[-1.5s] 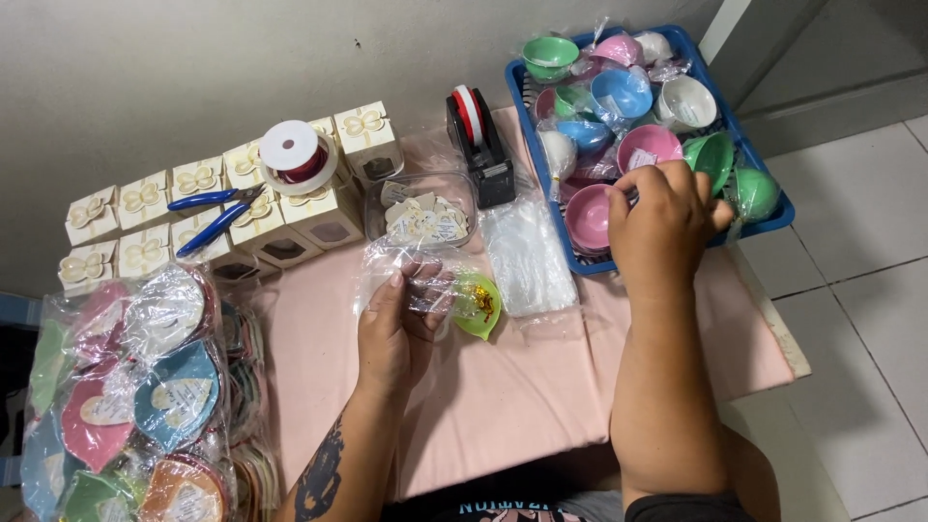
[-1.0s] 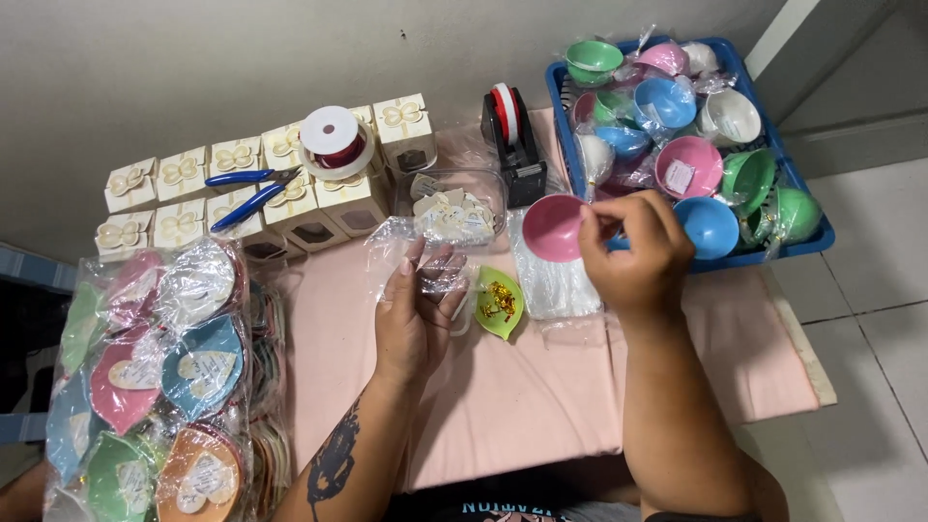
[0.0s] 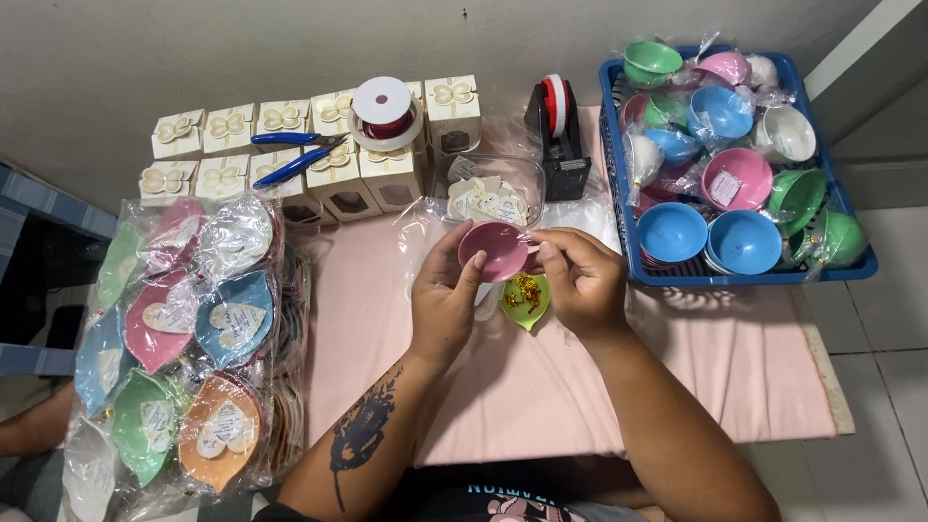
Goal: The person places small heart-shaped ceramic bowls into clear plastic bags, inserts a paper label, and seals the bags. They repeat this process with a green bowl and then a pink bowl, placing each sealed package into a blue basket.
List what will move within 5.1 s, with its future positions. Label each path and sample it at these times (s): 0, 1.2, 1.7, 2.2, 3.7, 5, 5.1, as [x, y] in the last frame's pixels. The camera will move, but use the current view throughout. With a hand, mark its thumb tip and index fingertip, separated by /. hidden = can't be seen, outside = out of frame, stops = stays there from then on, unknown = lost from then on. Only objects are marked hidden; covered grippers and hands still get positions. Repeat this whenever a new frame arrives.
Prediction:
small pink bowl: [493, 251] [506, 250] [486, 257] [487, 265] [421, 240] [437, 249] [442, 251]
clear plastic bag: [452, 246] [496, 241] [491, 248] [507, 256] [437, 239] [458, 243] [462, 245]
left hand: [480, 256]/[464, 219] [438, 250]/[463, 218] [468, 249]/[455, 232] [482, 261]/[483, 225] [389, 237]/[405, 217] [428, 239]/[421, 221] [436, 239]/[427, 221]
right hand: [547, 239]/[534, 238] [541, 235]/[554, 235] [512, 267]/[519, 239] [523, 254]/[519, 249] [496, 283]/[494, 280] [565, 224]/[558, 206] [551, 225]/[546, 211]

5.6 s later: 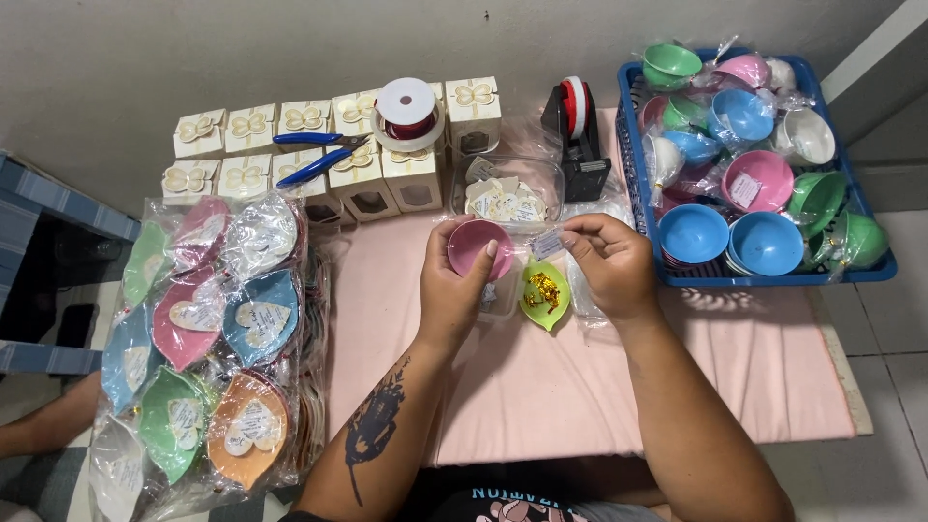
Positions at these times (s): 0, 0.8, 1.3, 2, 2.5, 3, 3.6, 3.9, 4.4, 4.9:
small pink bowl: [480, 249] [486, 252] [490, 254] [495, 246] [487, 245] [487, 258] [501, 266] [501, 261] [493, 251] [498, 258]
clear plastic bag: [499, 245] [505, 247] [505, 249] [504, 241] [499, 241] [500, 255] [514, 266] [514, 262] [506, 249] [513, 253]
white paper label: [547, 244] [535, 247] [523, 249] [509, 250] [500, 254] [498, 269] [494, 264] [493, 261] [491, 254] [497, 266]
left hand: [500, 246]/[472, 220] [503, 251]/[476, 225] [520, 260]/[478, 223] [479, 243]/[469, 212] [470, 240]/[469, 214] [479, 250]/[477, 225] [482, 258]/[494, 233] [477, 267]/[491, 231] [474, 259]/[470, 220] [530, 277]/[493, 216]
right hand: [565, 236]/[562, 228] [548, 246]/[550, 235] [545, 245]/[547, 235] [555, 239]/[554, 230] [536, 275]/[531, 246] [520, 288]/[517, 264] [505, 308]/[506, 285] [505, 294]/[509, 266] [531, 266]/[531, 244] [545, 248]/[540, 255]

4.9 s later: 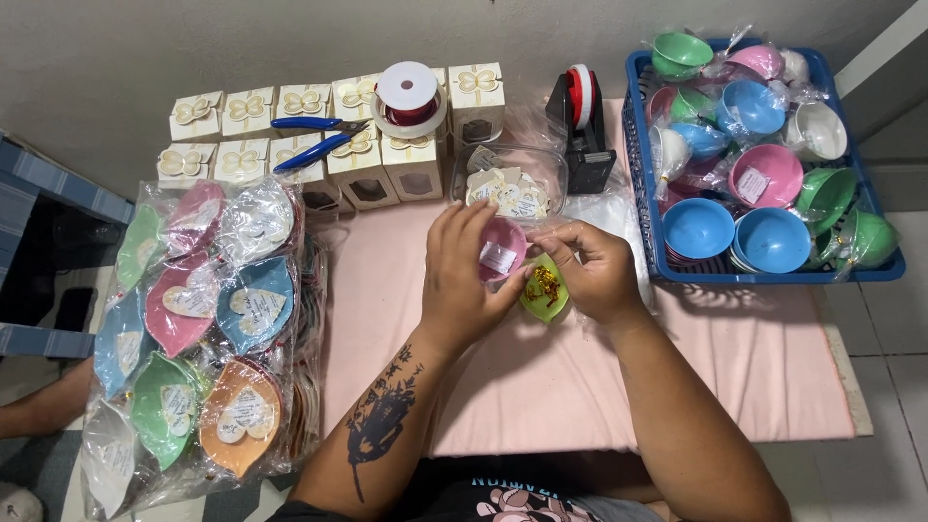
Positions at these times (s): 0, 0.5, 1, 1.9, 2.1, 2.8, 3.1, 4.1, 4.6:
small pink bowl: [499, 248] [495, 257] [469, 245] [469, 246] [474, 248] [491, 256] [502, 262] [510, 275] [495, 264]
clear plastic bag: [515, 244] [526, 243] [479, 232] [478, 237] [480, 227] [502, 243] [509, 248] [525, 257] [512, 248]
left hand: [531, 268]/[495, 205] [496, 248]/[508, 232] [434, 223]/[469, 209] [430, 222]/[465, 207] [441, 226]/[476, 210] [466, 244]/[500, 222] [485, 250]/[515, 228] [532, 284]/[533, 245] [507, 269]/[492, 202]
right hand: [547, 239]/[542, 246] [564, 249]/[561, 218] [494, 299]/[487, 257] [499, 295]/[491, 254] [493, 293]/[489, 250] [506, 281]/[503, 246] [510, 278]/[503, 245] [542, 249]/[550, 244] [508, 275]/[520, 240]

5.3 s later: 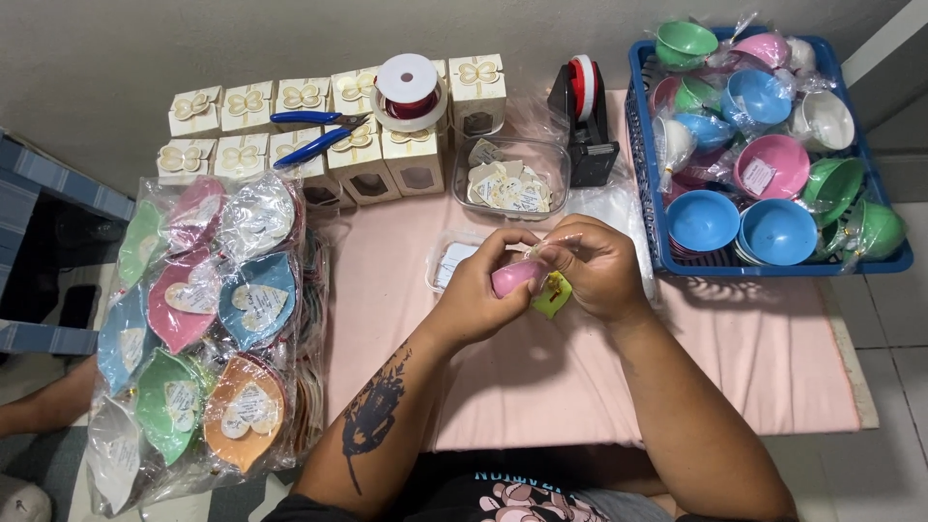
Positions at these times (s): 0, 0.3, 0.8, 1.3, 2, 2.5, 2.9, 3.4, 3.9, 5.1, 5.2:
small pink bowl: [516, 277] [492, 261] [499, 271] [490, 264] [471, 257] [473, 258] [485, 263] [502, 274] [509, 278] stops
clear plastic bag: [532, 264] [502, 250] [517, 252] [508, 245] [492, 241] [491, 242] [500, 245] [507, 266] [516, 269] stops
left hand: [528, 288]/[530, 243] [518, 264]/[524, 232] [519, 273]/[520, 238] [513, 261]/[510, 234] [492, 243]/[489, 230] [499, 244]/[496, 227] [508, 258]/[502, 225] [529, 272]/[525, 244] [540, 287]/[532, 239] [534, 286]/[525, 266] [533, 286]/[524, 271]
right hand: [539, 248]/[543, 249] [548, 244]/[553, 216] [524, 253]/[530, 248] [522, 254]/[529, 244] [507, 268]/[505, 257] [505, 269]/[496, 248] [525, 259]/[520, 236] [527, 264]/[519, 244] [534, 265]/[534, 258] [536, 262]/[552, 260] [536, 265]/[545, 250]

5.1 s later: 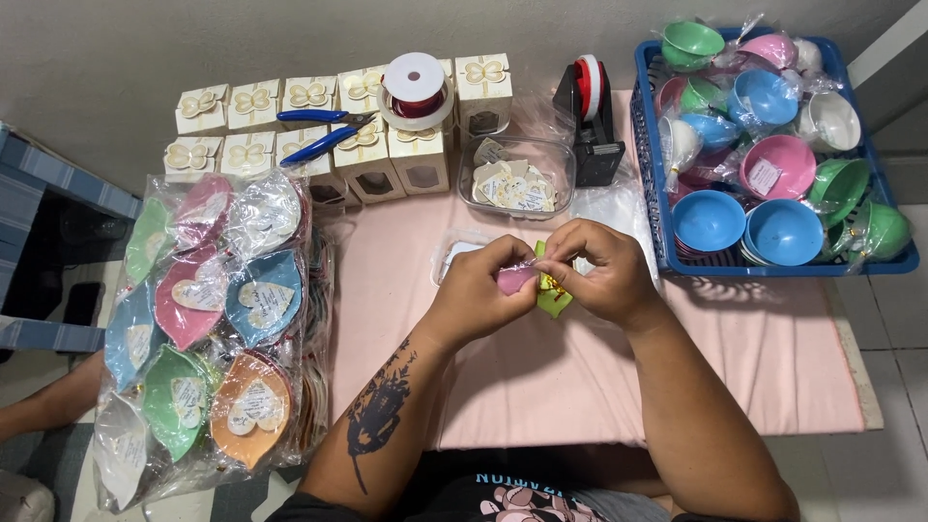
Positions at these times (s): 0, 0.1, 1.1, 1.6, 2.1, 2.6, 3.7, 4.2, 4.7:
small pink bowl: [513, 278] [513, 278] [517, 280] [499, 258] [494, 258] [494, 264] [509, 273] stops
clear plastic bag: [522, 271] [522, 271] [527, 274] [502, 253] [506, 242] [508, 248] [519, 264] [510, 266] [510, 276]
left hand: [537, 286]/[529, 266] [536, 287]/[527, 271] [529, 273]/[547, 261] [486, 239]/[512, 225] [494, 253]/[509, 228] [509, 256]/[515, 229] [526, 268]/[527, 246] [520, 272]/[526, 264] [521, 282]/[521, 277]
right hand: [539, 262]/[555, 261] [539, 265]/[549, 251] [545, 260]/[544, 259] [521, 265]/[515, 249] [520, 268]/[507, 248] [519, 272]/[512, 247] [537, 252]/[539, 245] [529, 276]/[520, 251] [534, 273]/[526, 274]

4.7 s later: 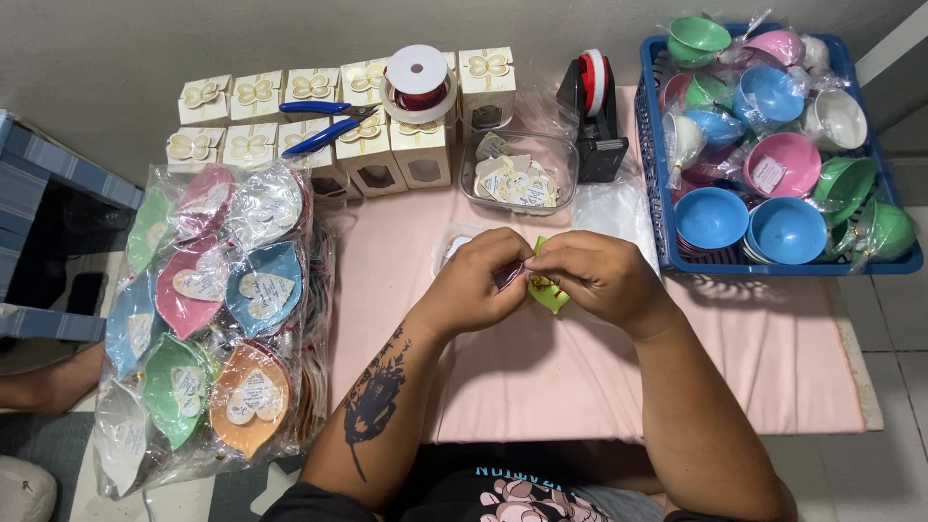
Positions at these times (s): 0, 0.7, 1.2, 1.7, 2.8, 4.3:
small pink bowl: [509, 274] [514, 270] [518, 267] hidden [508, 241] [527, 260]
clear plastic bag: [515, 271] [528, 253] [528, 255] [524, 252] [523, 248] [532, 254]
left hand: [526, 278]/[526, 273] [517, 247]/[521, 246] [537, 271]/[531, 238] [529, 264]/[523, 232] [531, 263]/[540, 236] [519, 256]/[526, 263]
right hand: [539, 268]/[531, 270] [536, 254]/[538, 242] [543, 248]/[539, 249] [541, 253]/[537, 253] [554, 252]/[550, 255] [549, 245]/[545, 243]

